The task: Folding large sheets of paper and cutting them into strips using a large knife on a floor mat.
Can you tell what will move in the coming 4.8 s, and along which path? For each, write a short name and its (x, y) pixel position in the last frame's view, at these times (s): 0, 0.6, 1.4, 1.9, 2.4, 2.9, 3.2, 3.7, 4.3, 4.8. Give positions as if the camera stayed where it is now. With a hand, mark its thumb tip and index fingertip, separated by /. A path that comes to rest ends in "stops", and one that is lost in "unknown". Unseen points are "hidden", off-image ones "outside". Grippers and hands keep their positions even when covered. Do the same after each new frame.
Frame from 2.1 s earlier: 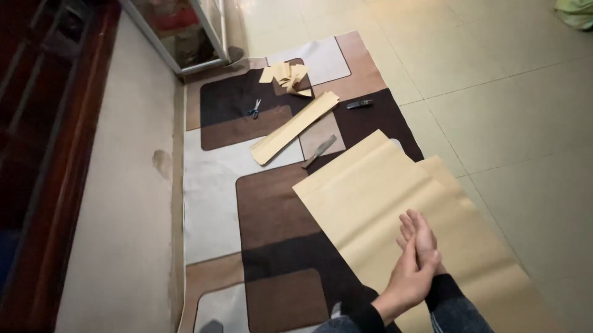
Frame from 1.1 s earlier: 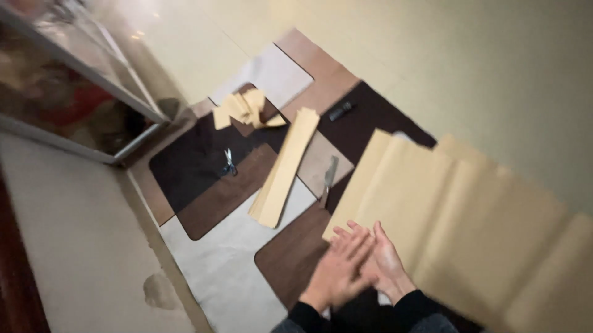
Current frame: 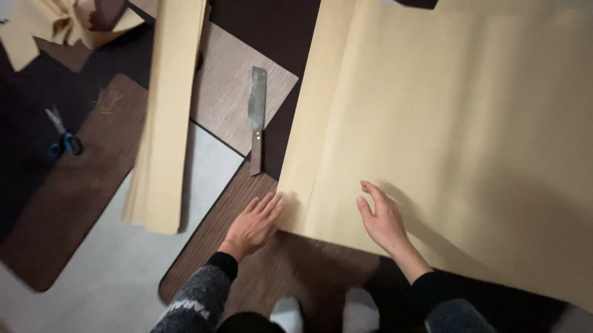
long tan paper strip: (316, 102) (316, 102) (305, 140) (303, 169) (258, 189) (181, 189) (171, 175) (182, 152) (180, 197) (180, 197)
large tan paper sheet: (459, 143) (459, 143) (459, 143) (459, 143) (459, 143) (459, 143) (459, 143) (459, 143) (411, 186) (409, 188)
left hand: (277, 227)/(284, 203) (287, 233)/(286, 210) (279, 233)/(273, 233) (254, 277)/(255, 264) (205, 302)/(203, 291) (157, 322)/(155, 316) (146, 295)/(144, 291) (157, 235)/(150, 232) (288, 237)/(276, 220) (288, 247)/(282, 229)
right hand: (359, 201)/(362, 184) (341, 212)/(345, 189) (325, 227)/(328, 212) (309, 187)/(309, 186) (271, 154)/(274, 135) (182, 157)/(189, 144) (181, 196)/(188, 172) (242, 223)/(238, 207) (338, 239)/(339, 212) (341, 242)/(341, 216)

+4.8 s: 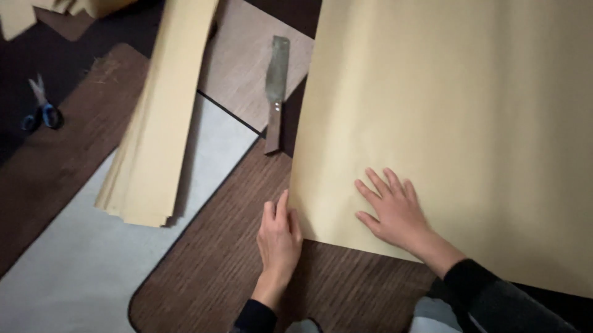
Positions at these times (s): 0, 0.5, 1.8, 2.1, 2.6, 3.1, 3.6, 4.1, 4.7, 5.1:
large tan paper sheet: (449, 130) (455, 152) (441, 178) (441, 181) (439, 183) (439, 183) (442, 183) (443, 182) (437, 178) (431, 178)
left hand: (293, 215)/(286, 192) (334, 239)/(336, 210) (312, 232)/(322, 205) (313, 232)/(322, 205) (313, 233)/(323, 206) (314, 233)/(324, 206) (315, 234)/(326, 207) (316, 233)/(326, 207) (309, 243)/(317, 216) (310, 244)/(316, 219)
right hand: (359, 213)/(358, 183) (337, 180)/(346, 189) (355, 193)/(362, 195) (356, 193)/(363, 195) (356, 193)/(364, 196) (357, 194)/(364, 196) (357, 194)/(363, 197) (357, 194)/(364, 199) (351, 200)/(359, 194) (314, 229)/(308, 213)

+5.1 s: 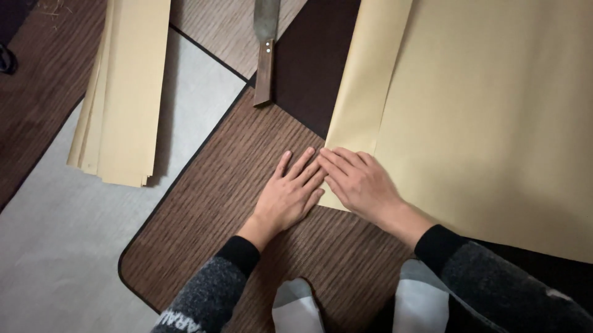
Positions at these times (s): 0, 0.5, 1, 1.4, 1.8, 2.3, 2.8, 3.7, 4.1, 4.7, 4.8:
large tan paper sheet: (473, 118) (467, 115) (472, 117) (472, 118) (464, 119) (468, 119) (479, 115) (471, 96) (471, 84) (470, 79) (469, 78)
left hand: (321, 190)/(328, 164) (318, 190)/(328, 163) (318, 191)/(328, 164) (317, 188)/(326, 159) (311, 174)/(324, 152) (306, 223)/(314, 205) (305, 233)/(311, 217) (323, 184)/(324, 150) (319, 183)/(318, 150) stops
right hand: (326, 175)/(320, 158) (327, 165)/(320, 144) (327, 172)/(323, 149) (329, 152)/(323, 129) (329, 152)/(320, 130) (328, 152)/(321, 132) (329, 153)/(322, 133) (335, 117)/(327, 96) (332, 120)/(328, 94) (335, 89)/(331, 62) (338, 74)/(335, 49)

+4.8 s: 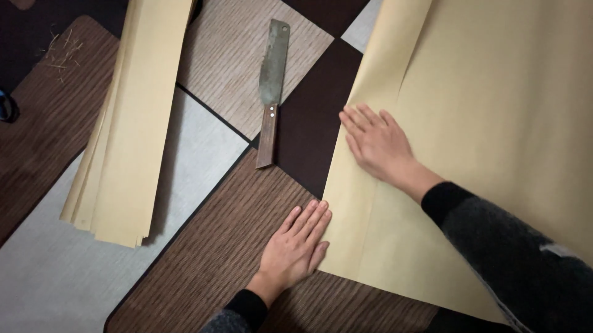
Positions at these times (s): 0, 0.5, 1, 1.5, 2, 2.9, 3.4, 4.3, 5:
large tan paper sheet: (474, 157) (474, 151) (469, 130) (468, 118) (471, 116) (476, 105) (473, 103) (472, 100) (465, 97)
left hand: (328, 243)/(327, 209) (346, 170)/(347, 147) (341, 173)/(346, 141) (340, 168)/(343, 138) (340, 169)/(343, 138) (341, 167)/(344, 134) (340, 166)/(344, 135) (339, 171)/(343, 139) (340, 174)/(344, 147)
right hand: (348, 138)/(345, 114) (344, 129)/(339, 110) (342, 133)/(338, 111) (348, 104)/(349, 80) (338, 73)/(356, 44) (340, 44)/(360, 16) (345, 18)/outside outside outside

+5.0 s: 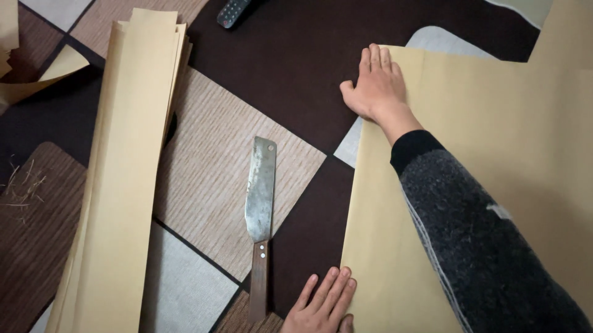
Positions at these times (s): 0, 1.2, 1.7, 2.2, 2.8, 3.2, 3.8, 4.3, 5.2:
large tan paper sheet: (477, 213) (494, 289) stops
left hand: (351, 314)/(352, 281) (344, 312)/(345, 273) (349, 303)/(345, 277) outside outside/(284, 317) outside/(337, 305) (331, 318)/(319, 283) outside outside
right hand: (349, 82)/(370, 50) (328, 155)/(341, 121) (340, 255)/(342, 219) (386, 265)/(357, 224) outside/(291, 308) (329, 264)/(315, 228) (344, 281)/(341, 253) (387, 304)/(395, 266) (346, 315)/(341, 273)

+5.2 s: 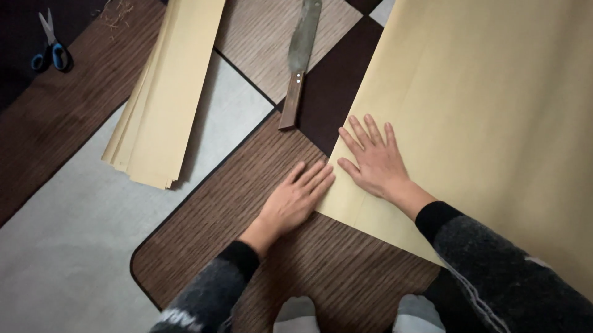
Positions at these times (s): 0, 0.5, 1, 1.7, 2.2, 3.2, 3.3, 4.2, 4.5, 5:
large knife with wooden handle: (299, 63) (299, 63) (299, 63) (299, 63) (301, 81) (315, 279) (316, 279) (301, 256) stops
left hand: (316, 196)/(333, 174) (318, 237)/(325, 203) (329, 214)/(333, 190) (313, 202)/(315, 181) (296, 119)/(286, 70) (301, 311)/(290, 290) (303, 315)/(292, 294) (302, 290)/(286, 276) (301, 288)/(286, 275) (299, 287)/(284, 271)

